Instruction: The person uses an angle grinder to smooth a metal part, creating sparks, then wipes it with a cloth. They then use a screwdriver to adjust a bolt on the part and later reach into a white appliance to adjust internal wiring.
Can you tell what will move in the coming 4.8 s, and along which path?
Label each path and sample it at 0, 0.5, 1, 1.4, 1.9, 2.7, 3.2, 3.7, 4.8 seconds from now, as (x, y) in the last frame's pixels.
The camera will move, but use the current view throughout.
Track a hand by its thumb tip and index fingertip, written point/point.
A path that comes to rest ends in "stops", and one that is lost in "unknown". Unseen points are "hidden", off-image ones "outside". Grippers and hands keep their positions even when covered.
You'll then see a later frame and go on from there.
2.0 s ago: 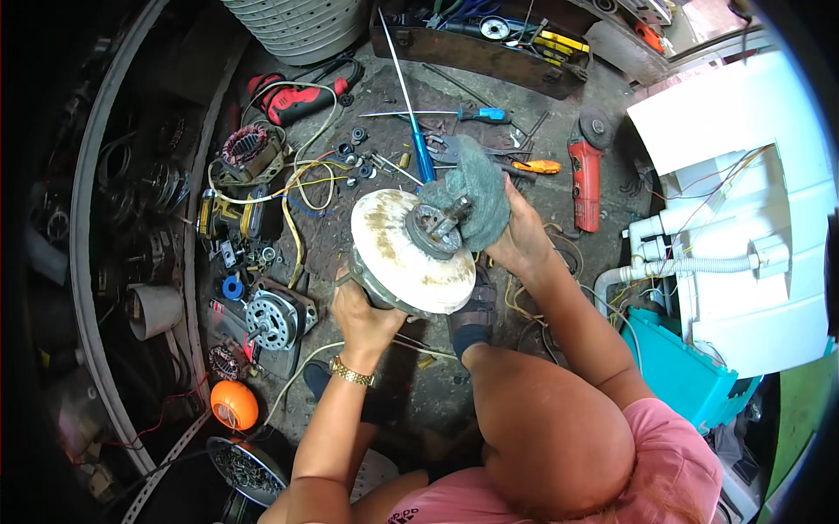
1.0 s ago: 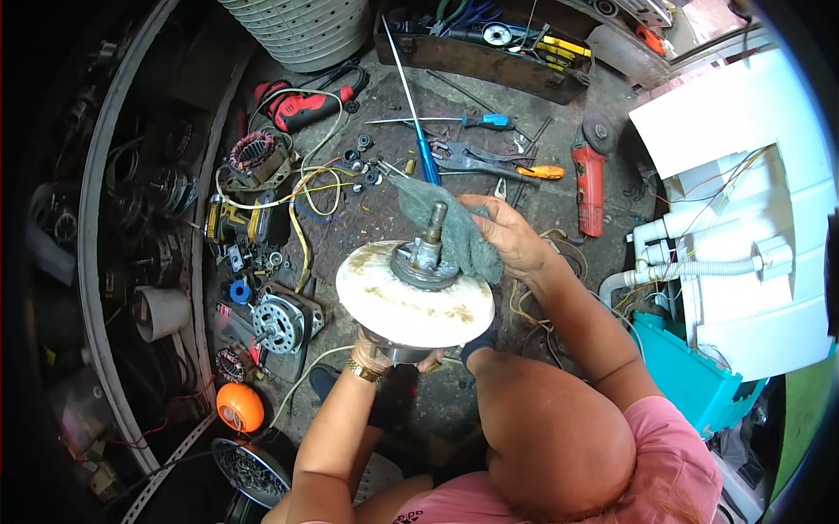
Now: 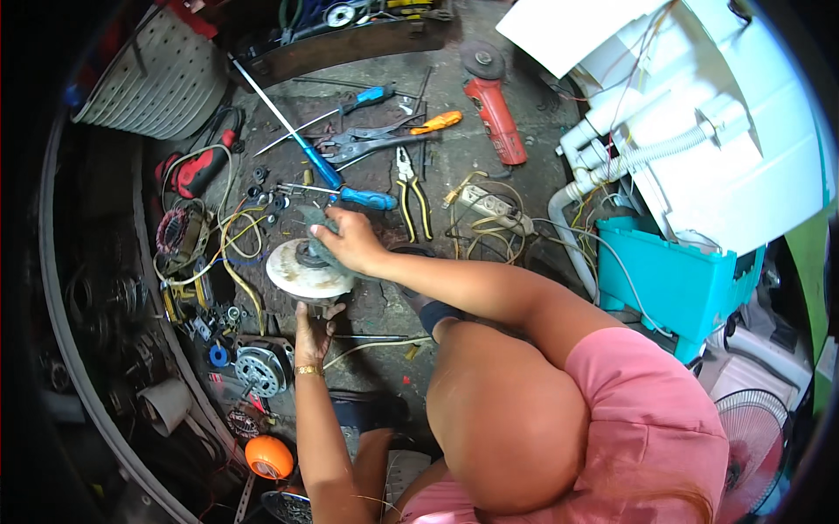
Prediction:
motor rotor assembly with white disc: (311, 271) (314, 264) (313, 267) (312, 266) (307, 270) (314, 267) (296, 284) (296, 284) (305, 276)
grey-green cloth: (324, 238) (378, 239) stops
red angle grinder: (493, 107) (493, 107) (493, 107) (493, 107) (493, 107) (499, 92) (411, 152) (332, 162) (379, 148)
left hand: (295, 299)/(321, 294) (311, 292)/(334, 284) (314, 293)/(336, 282) (318, 293)/(322, 297) (316, 296)/(300, 298) (344, 308)/(326, 308) (423, 256)/(389, 246) (392, 229)/(335, 223) (346, 292)/(307, 297)
right hand: (313, 228)/(326, 222) (464, 191)/(463, 183) (473, 203)/(480, 192) (508, 198)/(515, 192) (510, 202)/(517, 201) (489, 124)/(516, 108) (431, 166)/(409, 164) (327, 162)/(334, 153) (390, 180)/(385, 134)

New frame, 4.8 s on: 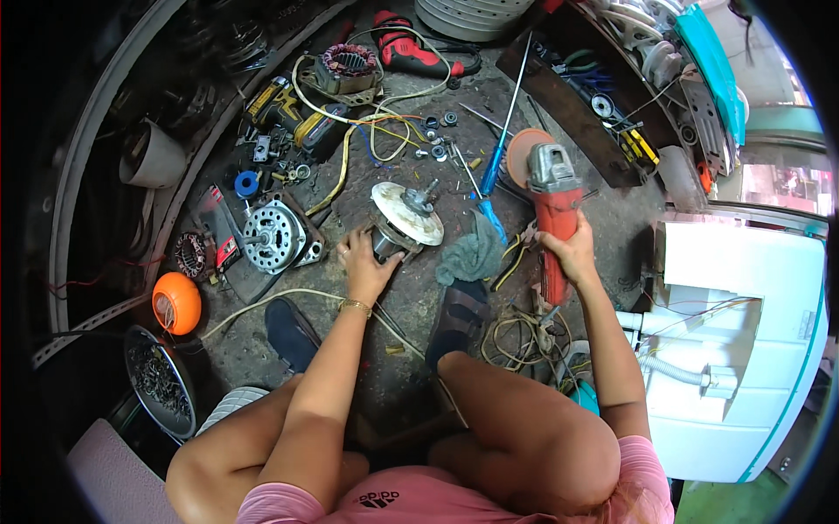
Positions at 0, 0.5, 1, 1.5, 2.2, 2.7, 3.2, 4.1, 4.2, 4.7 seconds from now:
motor rotor assembly with white disc: (404, 220) (416, 218) (421, 215) (420, 214) (416, 214) stops
red angle grinder: (554, 212) (521, 215) (512, 210) (505, 210) (500, 207) (499, 206) (499, 202) (490, 209) (490, 209) (496, 206)
left hand: (397, 260)/(366, 231) (409, 255)/(380, 231) (411, 252)/(384, 228) (411, 251)/(384, 227) (408, 252)/(380, 226) (408, 250)/(378, 224) (405, 250)/(373, 222) stops
right hand: (538, 236)/(558, 206) (512, 241)/(532, 204) (504, 233)/(524, 199) (497, 234)/(516, 199) (495, 232)/(512, 197) (490, 232)/(508, 199) (490, 224)/(510, 194) (480, 232)/(501, 197) unknown

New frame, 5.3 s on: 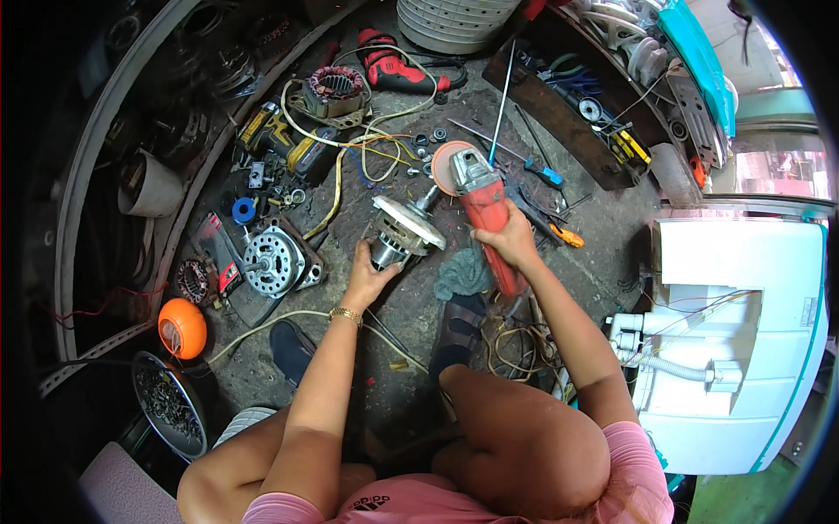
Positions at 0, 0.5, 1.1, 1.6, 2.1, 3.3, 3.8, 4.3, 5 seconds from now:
left hand: (396, 267)/(371, 240) (395, 267)/(374, 242) (395, 267)/(371, 241) (391, 264)/(370, 239) (386, 258)/(367, 234) (380, 256)/(364, 231) (384, 258)/(366, 232) (382, 253)/(370, 233) (380, 248)/(372, 233)
right hand: (473, 236)/(495, 200) (468, 240)/(490, 206) (466, 244)/(487, 209) (468, 239)/(487, 208) (465, 232)/(485, 201) (458, 237)/(479, 205) (464, 241)/(484, 207) (474, 232)/(493, 203) (470, 252)/(487, 222)

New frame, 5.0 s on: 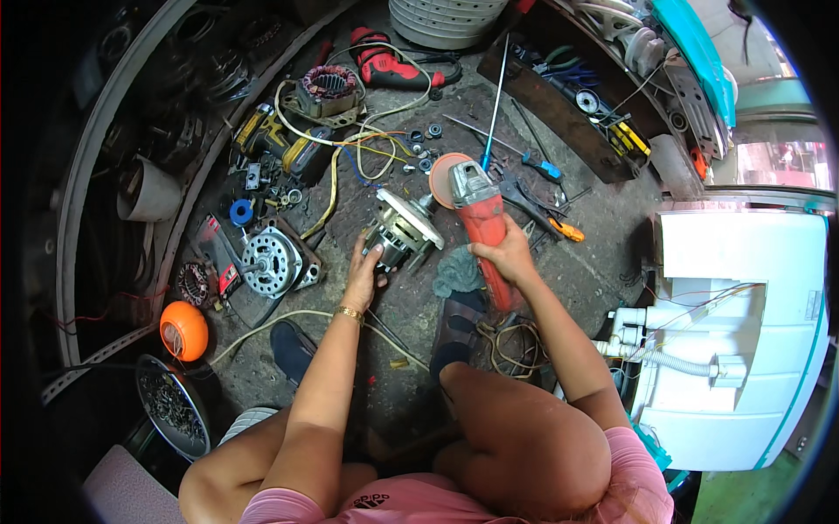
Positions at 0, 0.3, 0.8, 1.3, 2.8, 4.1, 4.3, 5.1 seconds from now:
right hand: (470, 248)/(487, 217) (475, 238)/(494, 208) (473, 243)/(492, 212) (473, 245)/(492, 214) (472, 243)/(494, 211) (472, 245)/(492, 212) (475, 238)/(496, 205) (478, 235)/(499, 204)

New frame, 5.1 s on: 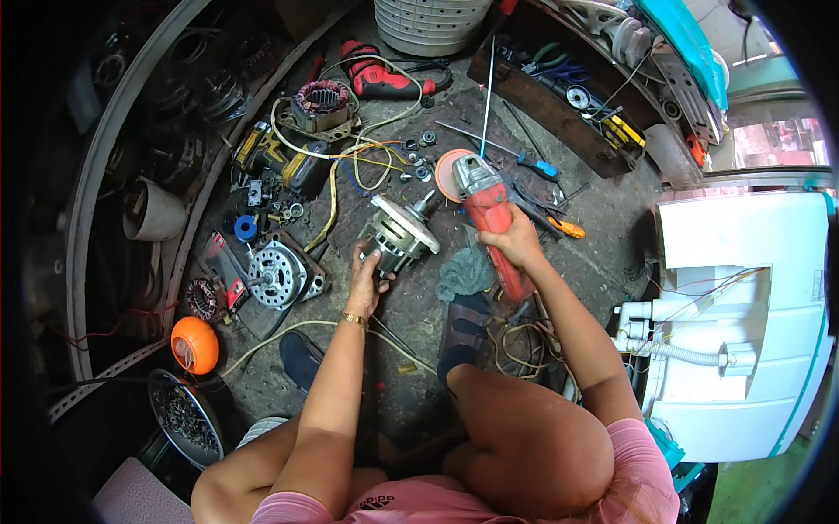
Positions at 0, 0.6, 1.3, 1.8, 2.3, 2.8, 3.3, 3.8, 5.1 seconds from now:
left hand: (377, 249)/(373, 240) (370, 243)/(380, 247) (373, 243)/(379, 247) (375, 246)/(376, 240) (373, 246)/(374, 240) (364, 240)/(381, 251) (366, 237)/(384, 250) (365, 237)/(386, 250) (373, 245)/(376, 243)

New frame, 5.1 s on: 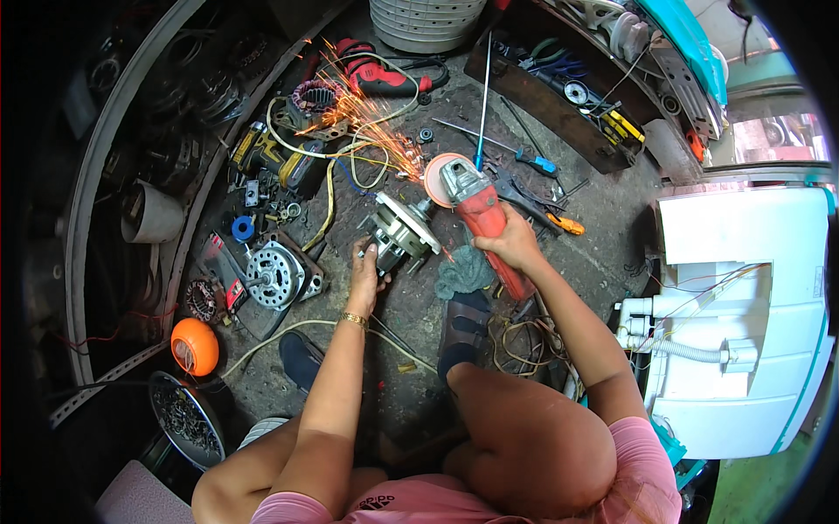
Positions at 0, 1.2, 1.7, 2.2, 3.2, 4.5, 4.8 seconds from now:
motor rotor assembly with white disc: (402, 231) (391, 226) (383, 228) (384, 227) (404, 240) stops
left hand: (371, 243)/(375, 242) (355, 233)/(388, 257) (347, 233)/(381, 249) (347, 237)/(379, 257) (365, 250)/(396, 270) stops
right hand: (476, 243)/(495, 206) (476, 238)/(495, 202) (468, 232)/(488, 197) (462, 230)/(483, 193) (473, 250)/(494, 215) (467, 245)/(486, 212) (471, 240)/(490, 202)

